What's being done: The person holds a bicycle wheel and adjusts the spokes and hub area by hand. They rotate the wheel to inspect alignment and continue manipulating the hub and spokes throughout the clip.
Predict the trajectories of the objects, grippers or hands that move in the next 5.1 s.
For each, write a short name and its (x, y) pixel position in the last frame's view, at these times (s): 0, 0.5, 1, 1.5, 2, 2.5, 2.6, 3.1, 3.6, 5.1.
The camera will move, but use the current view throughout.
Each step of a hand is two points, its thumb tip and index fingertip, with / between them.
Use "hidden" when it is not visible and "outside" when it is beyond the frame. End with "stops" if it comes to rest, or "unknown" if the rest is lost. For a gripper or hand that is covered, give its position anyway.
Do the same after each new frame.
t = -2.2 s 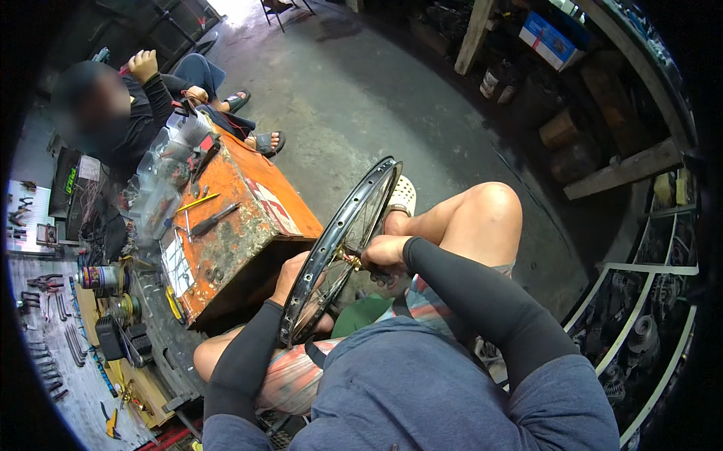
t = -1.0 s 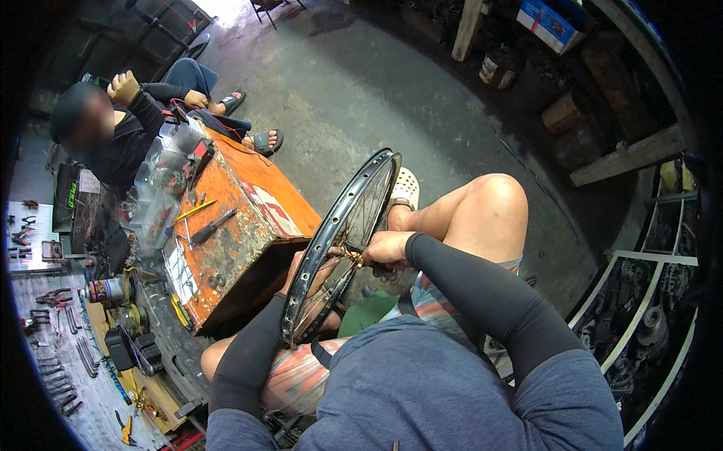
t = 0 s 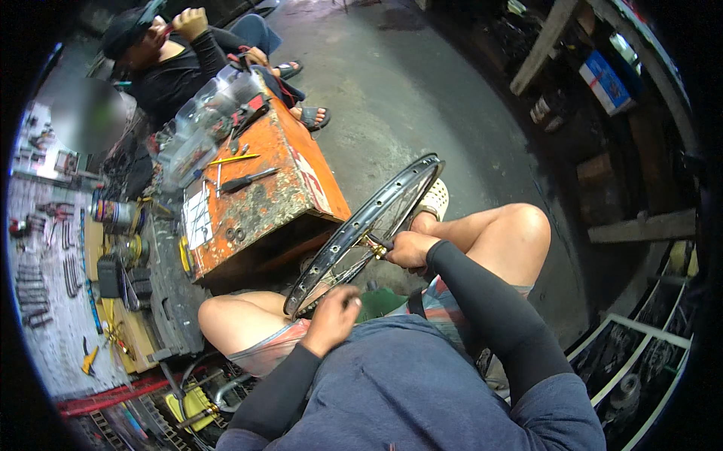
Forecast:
black-rimmed bicycle wheel with gold hub: (365, 238) (368, 236) (369, 237) (384, 239) (385, 242) (381, 244) (379, 243) (383, 245) (395, 247) (386, 247)
dark metal pliers: (390, 246) (393, 238) (395, 234) hidden hidden hidden hidden (410, 234) (431, 228) (417, 232)
left hand: (356, 303)/(352, 291) (365, 255)/(366, 247) (367, 257)/(369, 252) (385, 261)/(384, 257) (381, 261)/(383, 262) (379, 260)/(379, 255) (380, 262)/(381, 255) (384, 263)/(388, 258) (385, 267)/(389, 261) (383, 265)/(385, 257)
right hand: (388, 258)/(403, 265) (399, 253)/(402, 247) (402, 246)/(414, 237) (403, 242)/(410, 233) (400, 243)/(406, 234) (398, 247)/(402, 239) (399, 244)/(404, 237) (414, 253)/(399, 246) (438, 242)/(452, 236) (427, 237)/(437, 230)

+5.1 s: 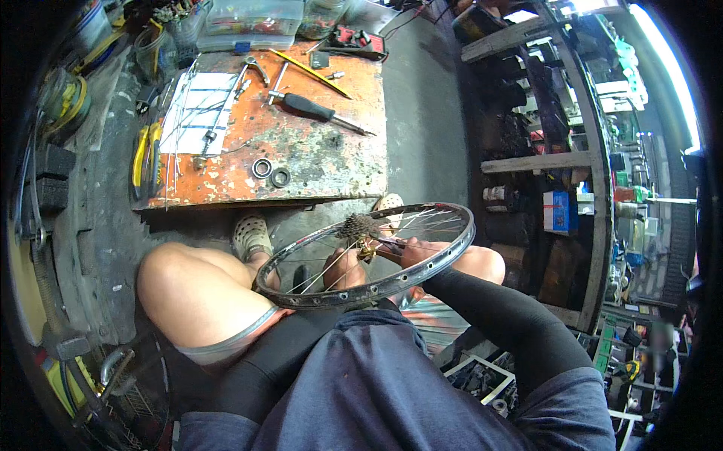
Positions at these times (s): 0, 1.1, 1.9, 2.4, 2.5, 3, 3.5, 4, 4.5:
black-rimmed bicycle wheel with gold hub: (364, 247) (370, 242) (358, 233) (324, 211) (321, 209) (314, 207) (328, 211) (327, 211) (349, 212)
dark metal pliers: (393, 245) (393, 242) (402, 243) (408, 244) (403, 245) (395, 244) (387, 249) (389, 248) (424, 258)
left hand: (364, 265)/(364, 257) (368, 258)/(367, 248) (349, 251)/(347, 243) (320, 238)/(319, 230) (318, 237)/(316, 230) (301, 238)/(303, 227) (306, 244)/(306, 231) (299, 240)/(297, 227) (327, 286)/(320, 270)
right hand: (404, 254)/(411, 252) (384, 255)/(393, 247) (382, 252)/(409, 253) (403, 250)/(406, 245) (400, 250)/(403, 240) (386, 252)/(388, 249) (378, 258)/(379, 254) (378, 257)/(380, 251) (414, 273)/(405, 275)

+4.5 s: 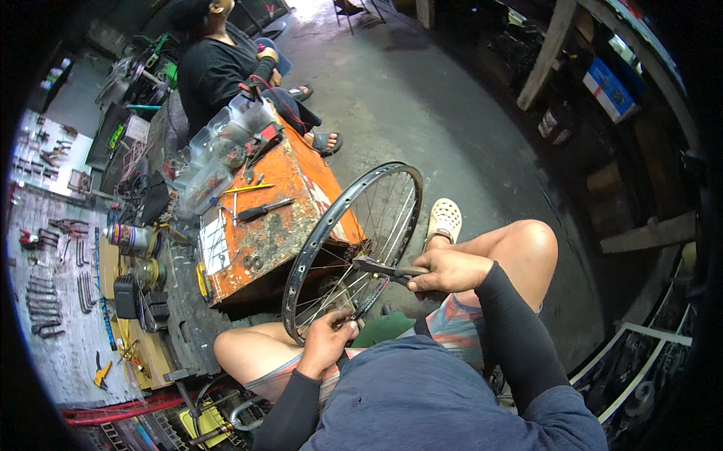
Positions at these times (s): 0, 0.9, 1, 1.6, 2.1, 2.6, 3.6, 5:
black-rimmed bicycle wheel with gold hub: (354, 253) (348, 263) (348, 263) (348, 263) (357, 258) (332, 215) (308, 251) (314, 242)
dark metal pliers: (391, 271) (301, 306) (258, 299) (223, 295) (201, 291) stops
left hand: (350, 321)/(348, 309) (302, 307)/(309, 285) (261, 298)/(265, 282) (207, 270)/(193, 271) (308, 275)/(290, 250) (203, 294)/(185, 264) (154, 342)/(129, 282) (172, 309)/(153, 265)
right hand: (407, 286)/(414, 288) (350, 327)/(339, 309) (354, 326)/(340, 303) (412, 227)/(401, 218) (411, 180)/(411, 172) (472, 146)/(479, 147) (365, 249)/(353, 224) (386, 220)/(373, 198)

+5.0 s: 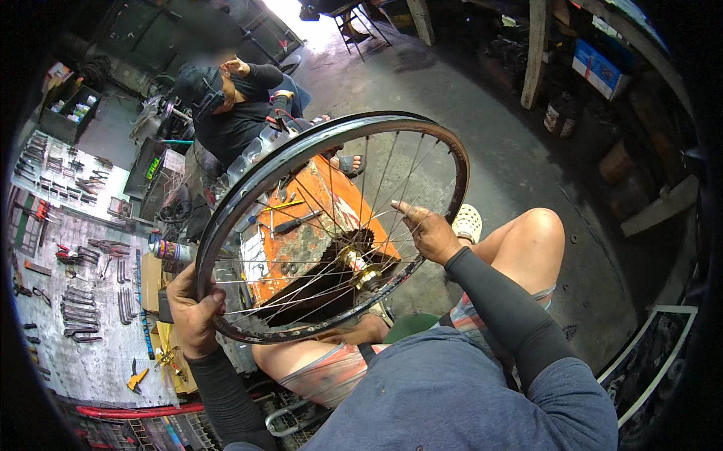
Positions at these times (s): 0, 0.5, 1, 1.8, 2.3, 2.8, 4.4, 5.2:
black-rimmed bicycle wheel with gold hub: (342, 242) (340, 246) (332, 243) (333, 241) (384, 268) (386, 242) (297, 276) (288, 266)
left hand: (219, 293)/(204, 260) (215, 267)/(209, 251) (217, 275)/(208, 255) (232, 286)/(215, 262) (292, 341)/(279, 315) (289, 320)/(283, 298) (288, 316)/(269, 306) (259, 293)/(253, 273)
right hand: (405, 222)/(392, 204) (400, 229)/(391, 216) (400, 225)/(393, 221) (409, 225)/(400, 220) (429, 224)/(425, 221) (441, 190)/(439, 185) (299, 147)/(266, 188) (293, 231)/(279, 236)

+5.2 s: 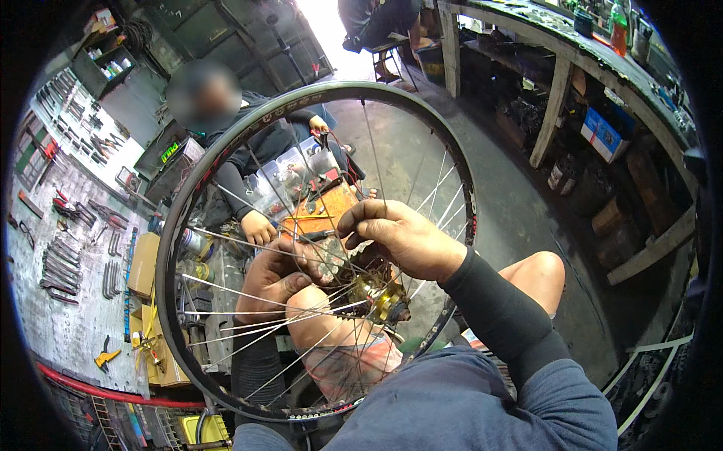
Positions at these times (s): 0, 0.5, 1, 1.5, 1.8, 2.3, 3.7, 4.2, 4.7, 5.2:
black-rimmed bicycle wheel with gold hub: (337, 262) (342, 260) (346, 260) (352, 259) (343, 261) (354, 261) stops
left hand: (308, 281)/(301, 262) (326, 286)/(305, 273) (328, 284)/(313, 270) (342, 302)/(321, 296) (332, 289)/(315, 278) (342, 295)/(324, 276) (352, 288)/(340, 286) (343, 250)/(331, 238) (347, 224)/(350, 209) (353, 226)/(361, 199)
right hand: (359, 227)/(339, 230) (375, 232)/(349, 233) (380, 235)/(356, 238) (387, 232)/(365, 233) (380, 236)/(355, 237) (394, 228)/(372, 226) (407, 217)/(390, 216) (394, 224)/(374, 221) (390, 224)/(370, 219) (397, 222)/(377, 216)

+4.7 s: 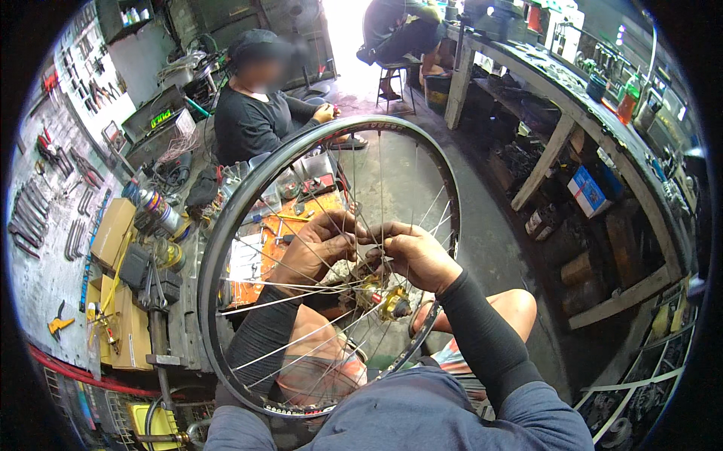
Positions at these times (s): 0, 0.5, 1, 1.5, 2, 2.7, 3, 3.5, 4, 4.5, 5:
black-rimmed bicycle wheel with gold hub: (345, 273) (347, 276) (378, 280) (419, 287) (378, 279) (359, 273) (367, 271) (367, 274) (368, 280) stops
left hand: (347, 236)/(351, 221) (356, 239)/(365, 213) (400, 227)/(406, 202) (428, 225)/(438, 215) (401, 220)/(412, 209) (369, 220)/(378, 214) (363, 242)/(373, 240) (368, 268)/(388, 271) (373, 258)/(391, 274) (372, 265)/(390, 273) (381, 265)/(382, 286)
right hand: (386, 242)/(366, 234) (394, 243)/(374, 233) (414, 232)/(410, 217) (425, 234)/(418, 227) (410, 246)/(405, 227) (402, 254)/(398, 231) (420, 261)/(414, 232) (431, 276)/(421, 236) (433, 282)/(423, 237) (435, 283)/(425, 236) (438, 290)/(426, 238)

